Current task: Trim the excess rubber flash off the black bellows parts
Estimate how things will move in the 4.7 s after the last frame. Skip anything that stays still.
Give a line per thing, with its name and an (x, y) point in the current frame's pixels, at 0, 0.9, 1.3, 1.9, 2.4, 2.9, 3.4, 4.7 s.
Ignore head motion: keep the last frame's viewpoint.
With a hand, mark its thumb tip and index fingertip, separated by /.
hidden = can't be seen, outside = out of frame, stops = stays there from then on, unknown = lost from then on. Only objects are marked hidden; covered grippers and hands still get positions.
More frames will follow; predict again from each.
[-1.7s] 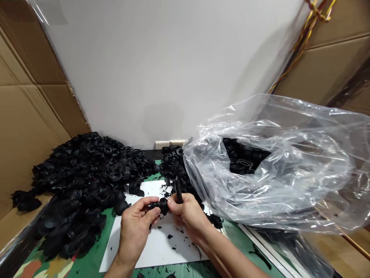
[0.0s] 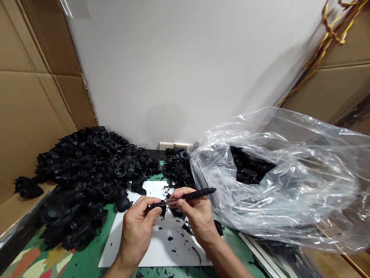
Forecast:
black-handled trimming tool: (194, 195) (197, 194) (193, 197) (205, 188) (193, 196) (194, 204) (205, 188) (183, 194)
black rubber bellows part: (158, 207) (160, 209) (161, 211) (163, 210) (163, 213) (165, 214) (164, 212) (165, 206)
left hand: (160, 207)/(162, 202) (164, 209)/(164, 204) (164, 209)/(164, 205) (166, 210)/(165, 206) (165, 211)/(162, 209) (170, 211)/(167, 214) (168, 211)/(162, 209) (159, 200)/(159, 199)
right hand: (177, 200)/(176, 197) (181, 198)/(180, 196) (175, 201)/(175, 200) (186, 187)/(186, 187) (175, 203)/(175, 201) (174, 205)/(172, 208) (186, 189)/(186, 190) (167, 200)/(178, 208)

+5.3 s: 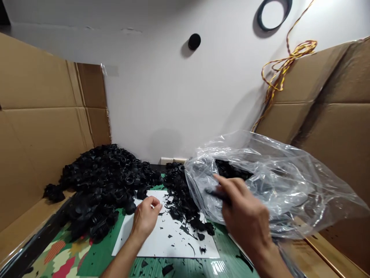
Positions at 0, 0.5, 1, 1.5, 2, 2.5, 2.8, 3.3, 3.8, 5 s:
black-handled trimming tool: (219, 196) (182, 199) (155, 201) (134, 203) (171, 191) (162, 185) (163, 178) (162, 177) (171, 179) (177, 198)
bunch of untrimmed black rubber bellows: (92, 215) (92, 215) (100, 222) (109, 206) (132, 206) (131, 204) (137, 197) (140, 193) (140, 197) (156, 208)
left hand: (158, 203)/(159, 205) (111, 171)/(109, 172) (107, 231)/(96, 219) (122, 215)/(119, 219) (163, 208)/(160, 212) (151, 221)/(159, 218) (132, 213)/(142, 196) (129, 204)/(146, 196) (143, 200)/(147, 197) (140, 218)/(147, 209)

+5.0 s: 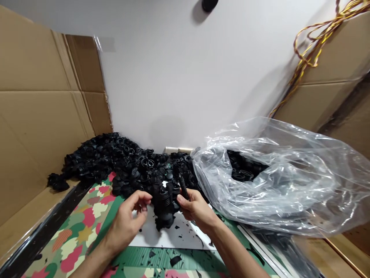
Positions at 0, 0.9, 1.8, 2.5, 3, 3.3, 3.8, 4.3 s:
black-handled trimming tool: (184, 191) (200, 189) (199, 196) (194, 195) (221, 193) (222, 197) (219, 205) (206, 227)
black rubber bellows part: hidden hidden hidden hidden (171, 238) (151, 198) (161, 220) (169, 233)
bunch of untrimmed black rubber bellows: (161, 200) (154, 207) (163, 210) (165, 205) (163, 215) (158, 200) (155, 196) (151, 207)
left hand: (144, 210)/(152, 200) (134, 204)/(137, 200) (173, 209)/(170, 200) (163, 204)/(164, 193) (169, 223)/(161, 232) (149, 194)/(141, 197) (158, 217)/(153, 215) (168, 229)/(160, 227)
right hand: (175, 195)/(181, 199) (184, 197)/(183, 194) (184, 200)/(185, 199) (182, 195)/(179, 196) (211, 192)/(195, 193) (211, 193)/(199, 198) (202, 200)/(195, 198) (184, 225)/(182, 224)

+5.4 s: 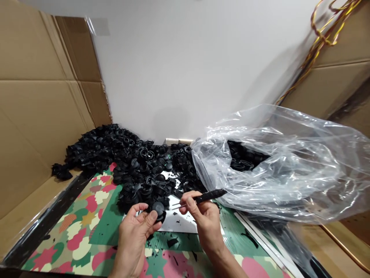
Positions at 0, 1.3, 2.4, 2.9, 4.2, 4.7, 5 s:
black-handled trimming tool: (202, 198) (158, 215) (178, 198) (191, 189) (201, 182) (173, 200) (169, 197)
black rubber bellows part: (158, 211) (158, 215) (153, 201) (153, 203) (154, 206) (152, 202) (149, 200)
left hand: (161, 210)/(145, 206) (161, 214)/(154, 210) (153, 200)/(143, 202) (154, 202)/(144, 204) (156, 207)/(145, 206) (152, 202)/(145, 206) (155, 206)/(148, 188)
right hand: (187, 195)/(184, 202) (176, 220)/(169, 219) (168, 199)/(167, 206) (181, 188)/(173, 197) (184, 182)/(182, 186) (161, 199)/(161, 205) (164, 194)/(166, 205)

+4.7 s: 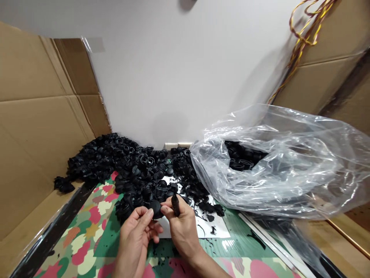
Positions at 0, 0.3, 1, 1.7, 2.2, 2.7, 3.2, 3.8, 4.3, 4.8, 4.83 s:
black-handled trimming tool: (176, 206) (171, 203) (166, 187) (188, 198) (172, 214) (189, 215) (167, 228) (179, 209) (180, 190) (171, 202) (171, 202)
black rubber bellows part: (155, 209) (152, 207) (149, 219) (160, 208) (163, 209) (164, 212) (165, 211) (161, 206) (163, 192) (163, 187) (164, 187)
left hand: (155, 209)/(148, 213) (158, 213)/(150, 195) (159, 219)/(154, 215) (166, 215)/(158, 202) (168, 214)/(163, 203) (165, 215)/(168, 205) (163, 213)/(171, 205) (163, 210)/(164, 201) (166, 190)/(162, 183) (167, 186)/(162, 179) (167, 186)/(162, 179)
right hand: (164, 205)/(164, 212) (166, 200)/(169, 212) (166, 189)/(166, 193) (177, 198)/(174, 202) (180, 206)/(174, 206) (188, 210)/(181, 212) (175, 211)/(173, 215) (179, 207)/(171, 205) (171, 192)/(171, 196) (178, 193)/(169, 194) (178, 194)/(169, 194)

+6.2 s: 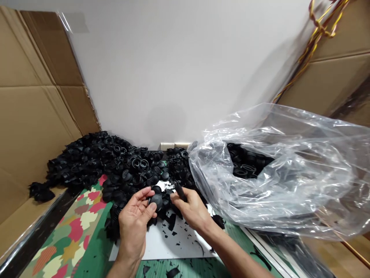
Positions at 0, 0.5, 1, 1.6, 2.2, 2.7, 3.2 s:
black-handled trimming tool: (180, 193) (176, 198) (179, 185) (167, 193) (173, 191) (178, 187) (184, 180)
black rubber bellows part: (156, 202) (156, 201) (160, 200) (151, 196) (153, 196) (135, 189) (140, 173)
left hand: (157, 201)/(149, 189) (159, 201)/(150, 189) (160, 203)/(161, 189) (154, 193)/(150, 186) (155, 191)/(148, 187) (133, 184)/(130, 183) (137, 164)/(126, 161)
right hand: (174, 196)/(178, 202) (164, 207)/(166, 204) (163, 192)/(165, 191) (155, 199)/(154, 197) (157, 192)/(162, 199) (167, 188)/(168, 191) (162, 179)/(160, 190)

